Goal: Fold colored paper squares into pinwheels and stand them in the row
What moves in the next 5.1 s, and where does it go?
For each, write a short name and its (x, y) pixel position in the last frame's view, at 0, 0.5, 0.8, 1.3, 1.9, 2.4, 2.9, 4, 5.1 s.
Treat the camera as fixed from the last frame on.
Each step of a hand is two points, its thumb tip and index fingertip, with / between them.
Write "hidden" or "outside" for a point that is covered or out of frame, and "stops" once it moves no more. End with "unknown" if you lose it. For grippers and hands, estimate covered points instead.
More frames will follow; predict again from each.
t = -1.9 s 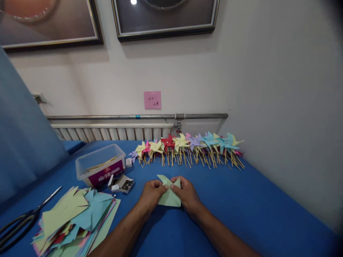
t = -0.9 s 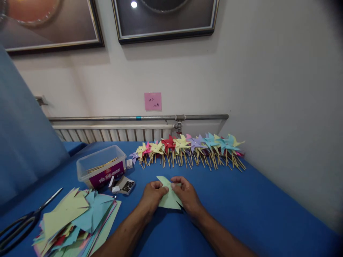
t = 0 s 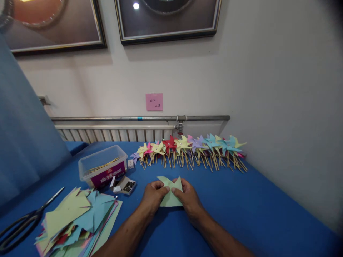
right hand: (171, 187)/(173, 182) (170, 187)/(172, 183) (170, 186)/(173, 183) (170, 187)/(172, 183) (172, 185)/(175, 177) (171, 187)/(173, 177) (169, 188)/(173, 180) (170, 186)/(172, 189) (171, 184)/(175, 191)

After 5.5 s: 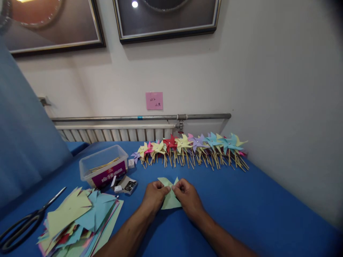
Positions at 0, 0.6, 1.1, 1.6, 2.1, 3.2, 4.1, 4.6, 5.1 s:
light green paper pinwheel: (170, 193) (169, 193) (170, 194) (171, 194) (172, 194) (172, 196) (172, 200) (173, 200) (172, 193)
left hand: (171, 187)/(165, 190) (171, 185)/(164, 190) (171, 188)/(166, 190) (174, 188)/(171, 186) (173, 187)/(169, 187) (171, 188)/(167, 191) (170, 189)/(165, 195) (171, 187)/(167, 191) (176, 188)/(173, 185)
right hand: (172, 185)/(176, 190) (171, 187)/(175, 190) (171, 189)/(174, 188) (171, 186)/(173, 175) (171, 186)/(173, 175) (171, 189)/(170, 177) (169, 196)/(167, 184) (169, 193)/(169, 183) (171, 186)/(173, 180)

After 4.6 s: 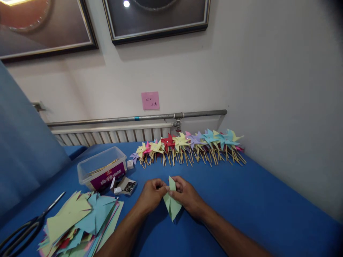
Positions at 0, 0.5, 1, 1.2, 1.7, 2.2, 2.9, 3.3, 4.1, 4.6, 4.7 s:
light green paper pinwheel: (172, 198) (171, 192) (170, 192) (171, 192) (161, 183) (164, 184) (166, 186) stops
left hand: (169, 186)/(166, 190) (174, 186)/(171, 184) (172, 187)/(170, 185) (173, 187)/(170, 185) (162, 178)/(161, 178) (167, 183)/(165, 180) (169, 183)/(166, 181) (170, 184)/(167, 182) (171, 186)/(169, 184) unknown
right hand: (168, 191)/(168, 182) (169, 185)/(172, 178) (170, 185)/(172, 178) (170, 185)/(171, 177) (173, 189)/(169, 178) (171, 185)/(170, 191) (172, 188)/(175, 194) stops

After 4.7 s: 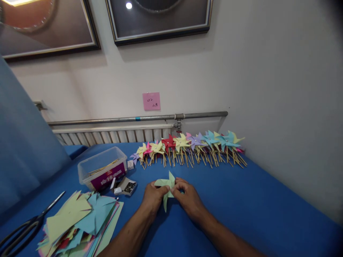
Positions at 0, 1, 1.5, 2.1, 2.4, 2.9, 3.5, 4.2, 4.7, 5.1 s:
left hand: (171, 187)/(170, 185) (173, 190)/(172, 189) (174, 190)/(171, 189) (133, 184)/(131, 184) (132, 180)/(134, 181) (131, 178)/(131, 181) (129, 181)/(130, 183) (127, 179)/(129, 182) (129, 180)/(130, 183) (130, 180)/(130, 183)
right hand: (172, 188)/(174, 194) (170, 190)/(165, 186) (170, 189)/(167, 185) (174, 185)/(171, 184) stops

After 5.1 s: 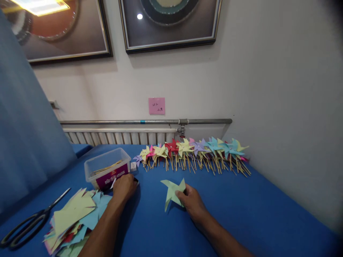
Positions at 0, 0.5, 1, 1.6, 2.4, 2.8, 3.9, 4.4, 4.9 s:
left hand: (133, 181)/(133, 184) (131, 182)/(132, 185) (131, 182)/(132, 184) (143, 183)/(144, 184) (148, 188)/(152, 189) (151, 191)/(152, 193) (170, 190)/(173, 194) stops

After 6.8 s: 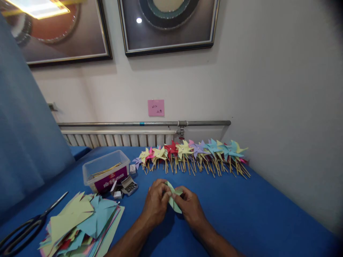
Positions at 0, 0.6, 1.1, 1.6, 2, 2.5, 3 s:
left hand: (169, 191)/(170, 195) (170, 186)/(169, 193) (174, 195)/(168, 196) stops
right hand: (171, 192)/(174, 195) (175, 190)/(175, 190) (171, 194)/(174, 193) (170, 194)/(175, 195) (171, 194)/(174, 195) (171, 193)/(175, 193) (173, 191)/(175, 188)

